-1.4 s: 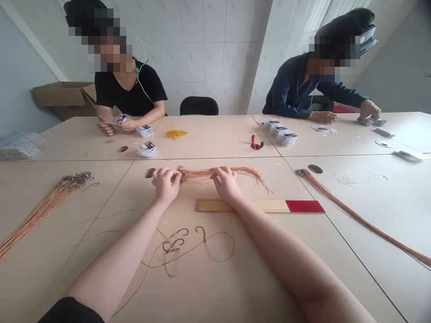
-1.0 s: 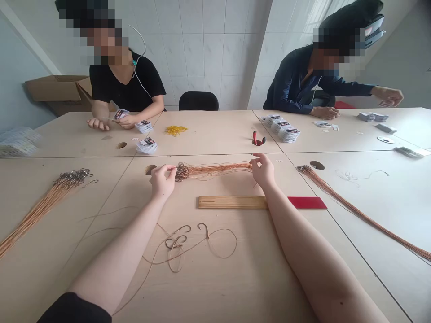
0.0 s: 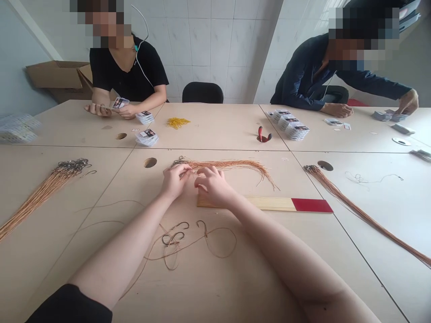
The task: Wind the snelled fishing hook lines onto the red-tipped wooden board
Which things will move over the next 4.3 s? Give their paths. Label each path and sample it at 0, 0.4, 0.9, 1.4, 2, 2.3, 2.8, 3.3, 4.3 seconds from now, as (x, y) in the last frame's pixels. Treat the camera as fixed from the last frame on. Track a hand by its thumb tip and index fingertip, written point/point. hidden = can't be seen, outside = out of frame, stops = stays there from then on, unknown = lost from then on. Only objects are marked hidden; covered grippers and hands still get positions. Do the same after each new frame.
left hand: (191, 171)/(192, 169) (191, 170)/(191, 168) (191, 169)/(190, 168) (191, 170)/(191, 169) (190, 170)/(191, 170) (190, 171)/(190, 171) (189, 171)/(189, 172) (190, 169)/(190, 170) (194, 177)/(187, 156)
right hand: (203, 185)/(199, 186) (198, 189)/(194, 181) (224, 174)/(219, 166) (227, 170)/(226, 160) (247, 160)/(243, 162) (246, 159)/(243, 162) (259, 158)/(258, 150) (261, 161)/(260, 149) (232, 174)/(233, 159)

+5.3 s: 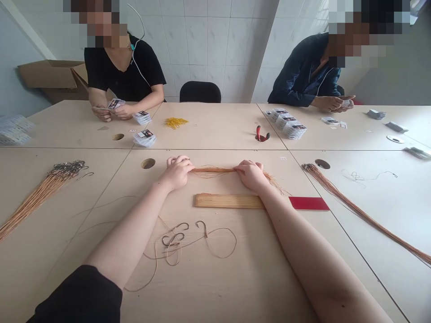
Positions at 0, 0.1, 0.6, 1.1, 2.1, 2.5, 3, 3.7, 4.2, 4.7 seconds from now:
bundle of orange snelled hook lines: (221, 170) (221, 170) (227, 170) (235, 174) (230, 180) (227, 178) (226, 177) (222, 173) (223, 164) (220, 165)
left hand: (185, 173)/(199, 171) (186, 174)/(198, 171) (201, 175)/(201, 179) (207, 178)/(207, 181) (210, 180)/(210, 179) (215, 179)/(218, 182) (213, 177)/(216, 177) (217, 182)/(218, 185) (217, 176)/(218, 180) (212, 173)/(213, 176)
right hand: (241, 169)/(233, 171) (243, 169)/(235, 171) (210, 182)/(207, 172) (214, 180)/(213, 180) (218, 178)/(223, 185) (221, 174)/(229, 184) (224, 184)/(228, 186) (225, 173)/(229, 185) (228, 163)/(228, 174) (224, 165)/(230, 176)

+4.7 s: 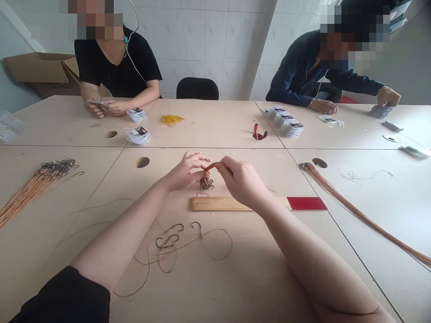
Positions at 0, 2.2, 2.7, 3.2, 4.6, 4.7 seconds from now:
bundle of orange snelled hook lines: (215, 165) (248, 179) (266, 205) (224, 211) (228, 214) (229, 215)
left hand: (208, 173)/(209, 176) (186, 156)/(189, 157) (194, 164)/(197, 164) (192, 162)/(195, 161) (201, 170)/(204, 168) (201, 171)/(205, 169)

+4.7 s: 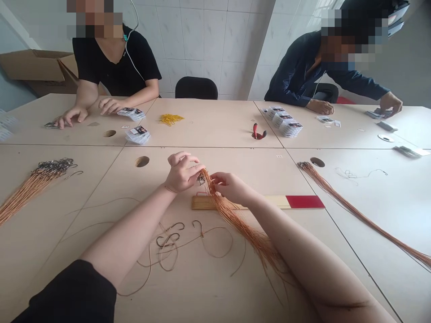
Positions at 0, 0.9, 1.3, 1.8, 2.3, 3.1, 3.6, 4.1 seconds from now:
bundle of orange snelled hook lines: (229, 214) (230, 210) (222, 182) (220, 177) (225, 173) (220, 169) stops
left hand: (202, 170)/(205, 168) (199, 168)/(202, 167) (201, 170)/(204, 168) (202, 170)/(204, 170) (193, 164)/(193, 164) (189, 171)/(188, 176) (188, 177)/(192, 173) (199, 194)/(203, 199)
right hand: (216, 187)/(207, 182) (223, 177)/(224, 180) (205, 190)/(213, 185) (207, 183)/(213, 167) (223, 173)/(222, 181) (254, 165)/(255, 170) (252, 168)/(254, 171) (203, 231)/(211, 232)

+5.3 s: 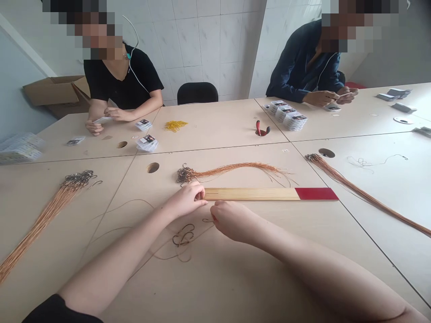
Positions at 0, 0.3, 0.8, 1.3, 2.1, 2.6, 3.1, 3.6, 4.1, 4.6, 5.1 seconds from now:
single snelled fishing hook with line: (209, 221) (204, 211) (216, 179) (211, 184) (210, 186) (210, 186) (211, 186) (211, 186) (208, 186) (207, 190) (209, 190)
left hand: (207, 201)/(203, 199) (205, 200)/(211, 192) (212, 199)/(211, 185) (211, 191)/(210, 183) (211, 190)/(216, 182) (209, 190)/(215, 182) (210, 192)/(214, 185) (210, 195)/(214, 186) (206, 192)/(209, 184) (207, 197)/(210, 192) (208, 198)/(211, 192)
right hand: (225, 221)/(223, 227) (210, 214)/(213, 217) (222, 179)/(222, 182) (218, 186)/(211, 184) (217, 188)/(210, 186) (220, 186)/(211, 185) (221, 187)/(211, 186) (220, 187)/(212, 187) (220, 188)/(212, 186) (211, 190)/(216, 195) (214, 188)/(217, 194)

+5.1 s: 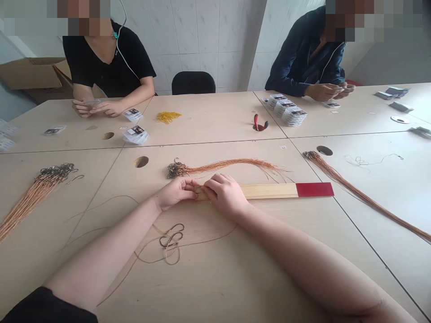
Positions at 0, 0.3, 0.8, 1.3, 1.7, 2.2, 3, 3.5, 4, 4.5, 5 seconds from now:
right hand: (205, 187)/(209, 193) (208, 184)/(209, 188) (208, 186)/(221, 192) (209, 186)/(221, 191) (209, 188)/(219, 191) (219, 195)/(208, 192) (218, 198)/(206, 189) (218, 201)/(201, 197) (217, 202)/(202, 197) (217, 199)/(207, 187) (217, 200)/(207, 185)

